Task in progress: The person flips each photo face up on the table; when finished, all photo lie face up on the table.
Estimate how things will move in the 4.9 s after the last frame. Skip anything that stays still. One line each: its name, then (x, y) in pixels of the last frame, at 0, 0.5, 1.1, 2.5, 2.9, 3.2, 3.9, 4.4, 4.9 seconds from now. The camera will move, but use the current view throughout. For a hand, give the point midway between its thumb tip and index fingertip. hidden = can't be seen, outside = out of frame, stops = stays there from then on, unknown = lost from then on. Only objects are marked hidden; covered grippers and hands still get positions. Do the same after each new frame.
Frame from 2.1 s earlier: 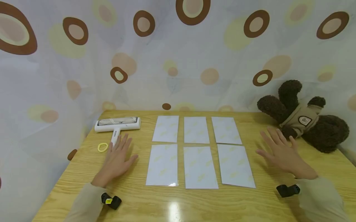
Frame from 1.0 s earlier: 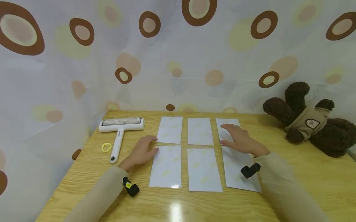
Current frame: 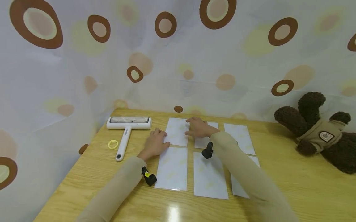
pink flower photo: (177, 132) (177, 131) (176, 131) (177, 127) (175, 123) (177, 118) (178, 122) (178, 127) (177, 130)
left hand: (173, 137) (173, 137) (173, 137) (172, 128) (178, 122) (181, 125) (185, 134) (179, 134) (178, 135)
right hand: (189, 126) (187, 125) (187, 124) (188, 118) (181, 115) (180, 114) (184, 121) (185, 125) (185, 130)

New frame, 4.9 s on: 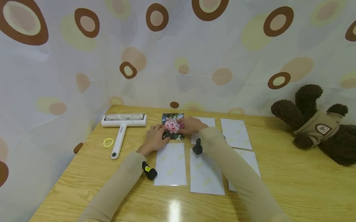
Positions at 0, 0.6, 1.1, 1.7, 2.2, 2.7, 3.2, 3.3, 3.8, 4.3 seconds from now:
red desert vehicle photo: (203, 130) (203, 130) (204, 131) (206, 131) (205, 124) (205, 127) (207, 122) (207, 122) (208, 124) (206, 128)
left hand: (174, 132) (175, 130) (195, 133) (203, 135) (199, 127) (204, 120) (214, 122) (215, 124) (212, 129) (205, 134)
right hand: (181, 126) (192, 121) (205, 121) (207, 122) (207, 109) (204, 102) (207, 112) (209, 113) (212, 118) (211, 123)

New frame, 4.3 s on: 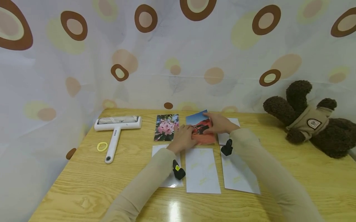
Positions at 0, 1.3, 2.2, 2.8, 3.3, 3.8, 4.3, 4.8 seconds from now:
left hand: (200, 133) (204, 131) (229, 137) (229, 136) (223, 125) (221, 123) (226, 117) (228, 118)
right hand: (206, 123) (217, 120) (232, 123) (233, 123) (234, 120) (228, 116) (223, 119) (228, 113)

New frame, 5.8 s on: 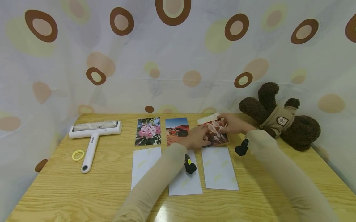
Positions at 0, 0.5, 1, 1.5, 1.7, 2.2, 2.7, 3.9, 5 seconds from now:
left hand: (213, 135) (211, 135) (210, 135) (207, 131) (201, 130) (180, 141) (152, 154) (138, 157) (151, 159)
right hand: (219, 124) (217, 126) (216, 127) (216, 128) (215, 127) (191, 131) (167, 148) (158, 153) (149, 151)

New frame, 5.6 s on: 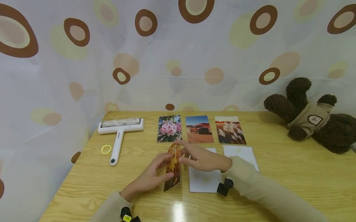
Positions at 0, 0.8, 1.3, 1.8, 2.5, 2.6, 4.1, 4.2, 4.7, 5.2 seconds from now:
left hand: (178, 161) (175, 167) (171, 168) (169, 167) (190, 168) (193, 170) (198, 165) (198, 164) (203, 158) (204, 152)
right hand: (179, 148) (185, 156) (182, 158) (182, 160) (206, 154) (208, 154) (214, 153) (214, 153) (206, 148) (202, 149)

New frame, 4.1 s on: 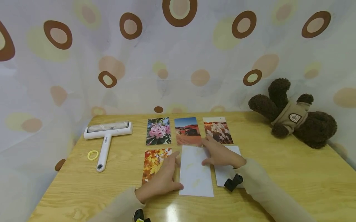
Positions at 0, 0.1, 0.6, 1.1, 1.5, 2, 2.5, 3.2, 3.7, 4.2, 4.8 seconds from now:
left hand: (187, 166) (187, 165) (191, 159) (192, 153) (195, 151) (202, 158) (201, 170) (196, 173) (195, 172) (196, 171) (216, 169)
right hand: (202, 153) (202, 153) (194, 149) (190, 149) (194, 146) (201, 146) (204, 155) (202, 157) (200, 159) (204, 157) (226, 151)

